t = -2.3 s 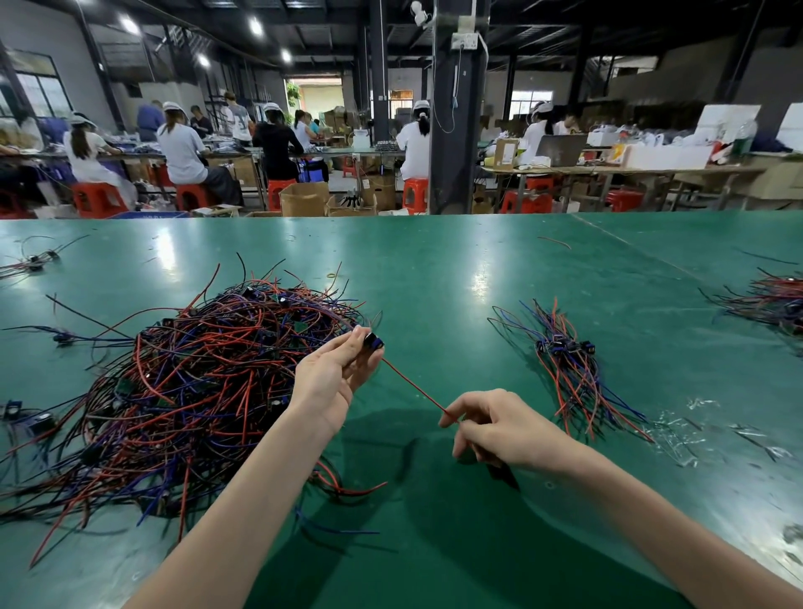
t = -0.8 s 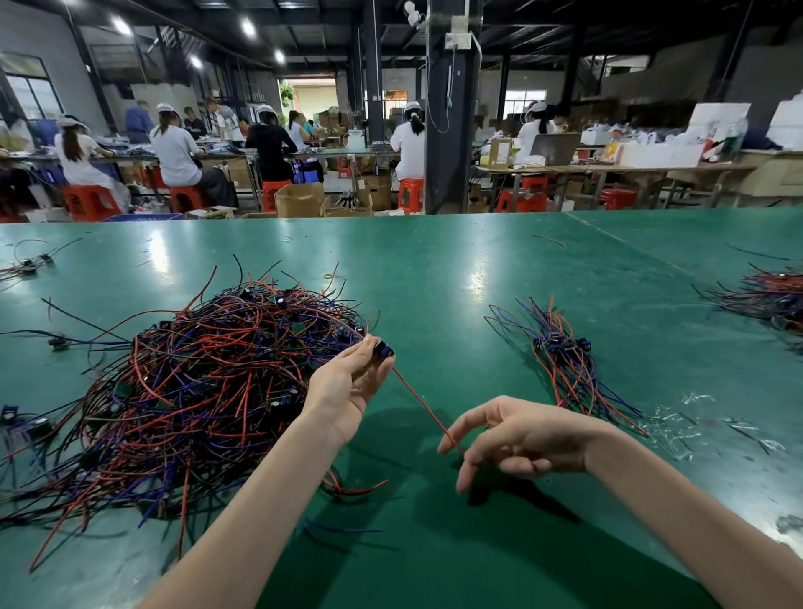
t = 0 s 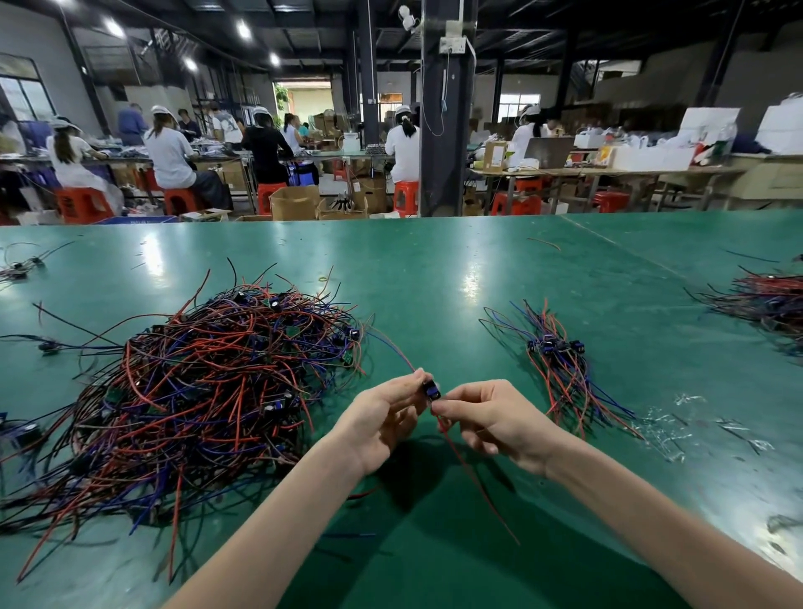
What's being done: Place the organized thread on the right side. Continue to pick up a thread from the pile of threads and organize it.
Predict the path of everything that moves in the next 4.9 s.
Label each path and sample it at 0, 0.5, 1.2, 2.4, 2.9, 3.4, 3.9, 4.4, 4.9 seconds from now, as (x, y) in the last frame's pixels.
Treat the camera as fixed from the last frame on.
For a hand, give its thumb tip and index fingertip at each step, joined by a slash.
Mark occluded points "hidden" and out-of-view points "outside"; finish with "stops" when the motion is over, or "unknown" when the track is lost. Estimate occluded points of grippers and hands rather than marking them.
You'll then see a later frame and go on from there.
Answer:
small black module with red, black and blue wires: (430, 390) (465, 350) (558, 351) hidden hidden hidden hidden hidden hidden
small black module with red, black and blue wires: hidden hidden hidden (272, 269) (387, 258) (450, 393) (446, 395) (448, 399) (438, 411)
left hand: (426, 377)/(431, 381) (418, 364)/(440, 384) (424, 381)/(442, 393) (272, 273)/(260, 263) (372, 269)/(390, 234) (432, 405)/(446, 369) (443, 409)/(440, 400) (447, 398)/(439, 417) (447, 412)/(438, 428)
right hand: (432, 406)/(434, 415) (461, 367)/(465, 373) (564, 350)/(566, 355) (538, 359)/(552, 327) (524, 344)/(525, 320) (452, 382)/(444, 388) (452, 383)/(450, 391) (446, 384)/(457, 395) (490, 350)/(501, 362)

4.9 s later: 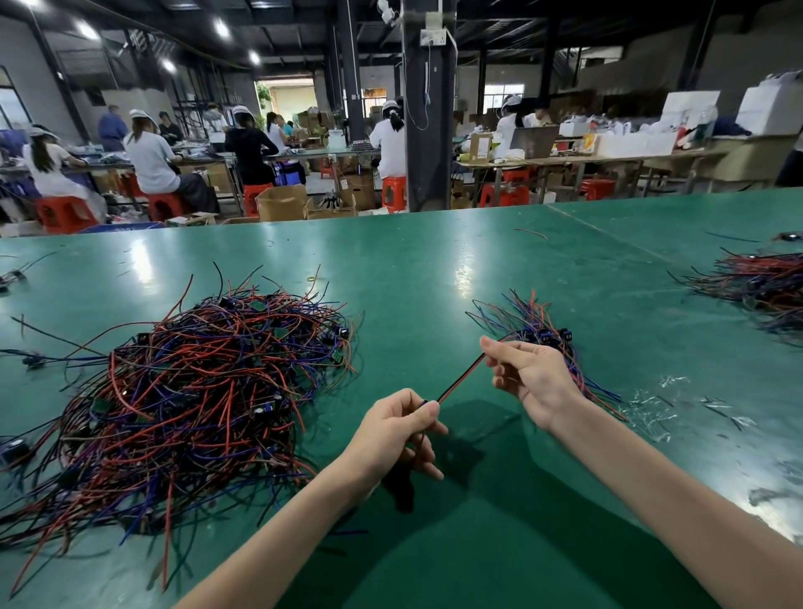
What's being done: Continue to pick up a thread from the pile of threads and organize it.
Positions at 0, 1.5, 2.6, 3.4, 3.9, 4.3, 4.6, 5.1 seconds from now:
small black module with red, black and blue wires: (428, 406) (444, 432) (443, 431) (439, 432) (438, 433) (414, 407) (421, 408) (422, 402)
left hand: (437, 405)/(428, 422) (445, 428)/(448, 437) (448, 423)/(453, 432) (444, 423)/(449, 432) (443, 424)/(448, 430) (419, 394)/(426, 399) (426, 390)/(433, 402) (424, 385)/(418, 383)
right hand: (478, 342)/(489, 353) (493, 336)/(503, 349) (504, 331)/(516, 341) (501, 321)/(518, 342) (500, 338)/(515, 347) (448, 371)/(460, 392) (431, 409)/(428, 398) (422, 394)/(430, 397)

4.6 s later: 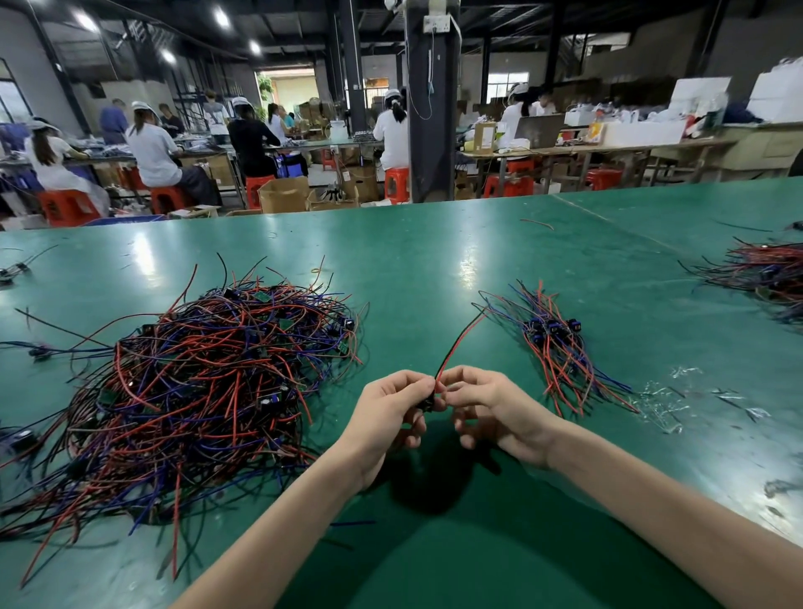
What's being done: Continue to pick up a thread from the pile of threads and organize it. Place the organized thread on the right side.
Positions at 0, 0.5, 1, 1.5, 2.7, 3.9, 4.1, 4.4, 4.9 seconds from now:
small black module with red, black and blue wires: (429, 399) (430, 393) (438, 371) (461, 348) (522, 272) hidden hidden hidden hidden
left hand: (434, 381)/(441, 392) (432, 375)/(425, 374) (438, 392)/(443, 402) (442, 390)/(450, 408) (458, 420)/(467, 443) (418, 359)/(427, 372) (296, 298)/(304, 285) (227, 287)/(236, 278) (225, 257)/(227, 256)
right hand: (439, 400)/(436, 389) (430, 385)/(438, 388) (432, 389)/(428, 385) (450, 366)/(452, 357) (519, 286)/(511, 281) (527, 327)/(523, 316) (465, 372)/(463, 372) (462, 375)/(456, 371) (457, 358)/(450, 360)

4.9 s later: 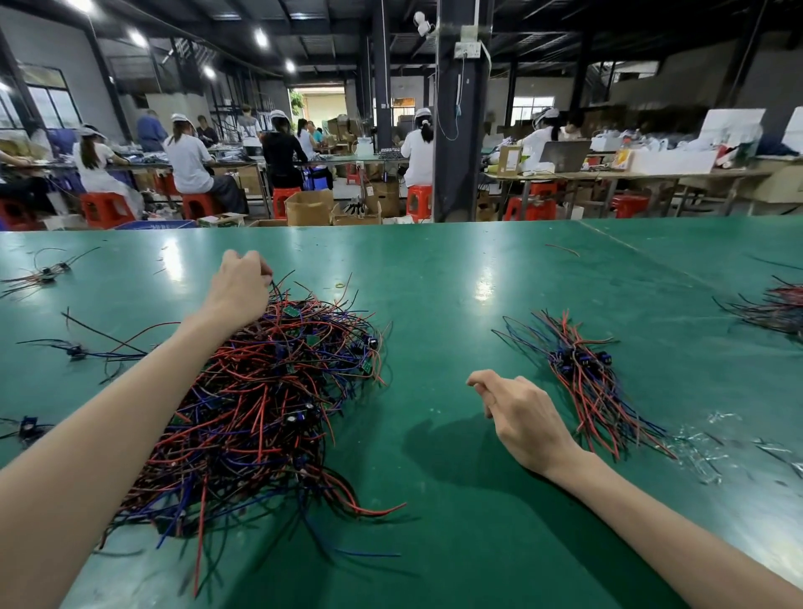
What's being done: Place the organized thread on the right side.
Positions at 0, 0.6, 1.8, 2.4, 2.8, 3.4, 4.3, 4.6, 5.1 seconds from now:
small module with red and black wires: (269, 281) (397, 286) hidden hidden hidden hidden hidden hidden hidden
small black module with thin colored wires: hidden hidden (293, 294) (386, 249) (454, 336) (465, 376) hidden hidden hidden
small green circuit module with red, black and blue wires: hidden hidden hidden hidden hidden hidden hidden (258, 291) (228, 303)
left hand: (261, 272)/(262, 271) (392, 285)/(395, 278) (295, 292)/(286, 289) (397, 253)/(388, 238) (460, 343)/(461, 328) (465, 380)/(465, 359) (273, 318)/(274, 312) (274, 279)/(269, 279) (260, 278)/(246, 288)
right hand: (484, 386)/(477, 388) (487, 381)/(479, 379) (479, 385)/(477, 389) (481, 390)/(478, 393) (478, 371)/(462, 384) (478, 378)/(479, 375) (475, 389)/(464, 395) stops

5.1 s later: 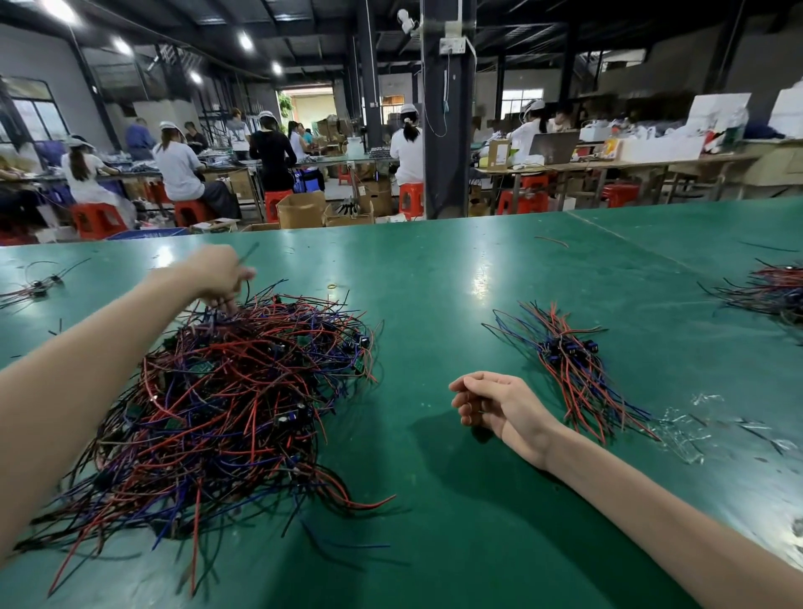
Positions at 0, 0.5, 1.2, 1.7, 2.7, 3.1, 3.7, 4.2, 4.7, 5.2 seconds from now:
small green circuit module with red, black and blue wires: (216, 309) (214, 246) (370, 231) (481, 332) (464, 406) (449, 402) (456, 405) (456, 411) (435, 397) (406, 373)
left hand: (247, 282)/(233, 293) (223, 153)/(229, 187) (293, 129)/(351, 156) (396, 308)/(439, 315) (441, 386)/(468, 405) (444, 403)/(447, 405) (452, 414)/(444, 405) (446, 416)/(441, 412) (432, 398)/(429, 399) (403, 376)/(404, 380)
right hand: (463, 383)/(452, 391) (463, 383)/(450, 391) (462, 380)/(447, 387) (489, 343)/(460, 346) (460, 389)/(448, 370) (454, 402)/(440, 385) (457, 392)/(457, 395) (455, 398)/(452, 403) (455, 395)/(451, 401) (506, 348)/(499, 362)

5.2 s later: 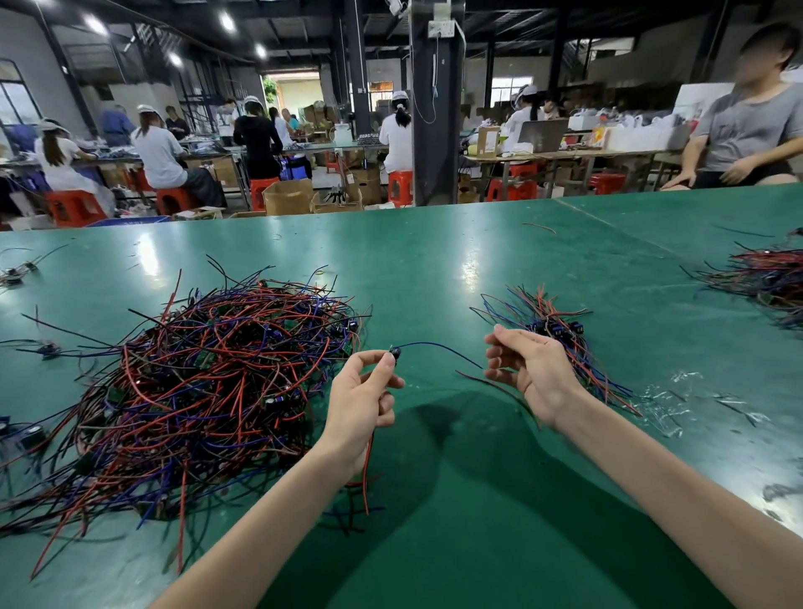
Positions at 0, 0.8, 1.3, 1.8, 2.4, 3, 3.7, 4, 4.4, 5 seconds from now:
small green circuit module with red, black and blue wires: (394, 353) (370, 347) (374, 351) (383, 357) (431, 387) (436, 393) (440, 401) (442, 401) (443, 402) (449, 407)
single short dark wire: (504, 389) (498, 385) (487, 389) (467, 383) hidden hidden (477, 387) stops
left hand: (390, 355)/(392, 360) (365, 347)/(372, 356) (369, 351)/(376, 361) (378, 356)/(383, 364) (425, 381)/(437, 392) (436, 383)/(444, 398) (444, 391)/(459, 400) (445, 391)/(462, 399) (446, 393)/(461, 400) (449, 399)/(466, 406)
right hand: (493, 327)/(486, 342) (501, 379)/(500, 368) (498, 380)/(486, 371) (472, 374)/(466, 370) (431, 368)/(428, 381) (431, 378)/(434, 388) (497, 327)/(498, 333) (506, 325)/(506, 331) (516, 325)/(511, 331) (526, 324)/(517, 330)

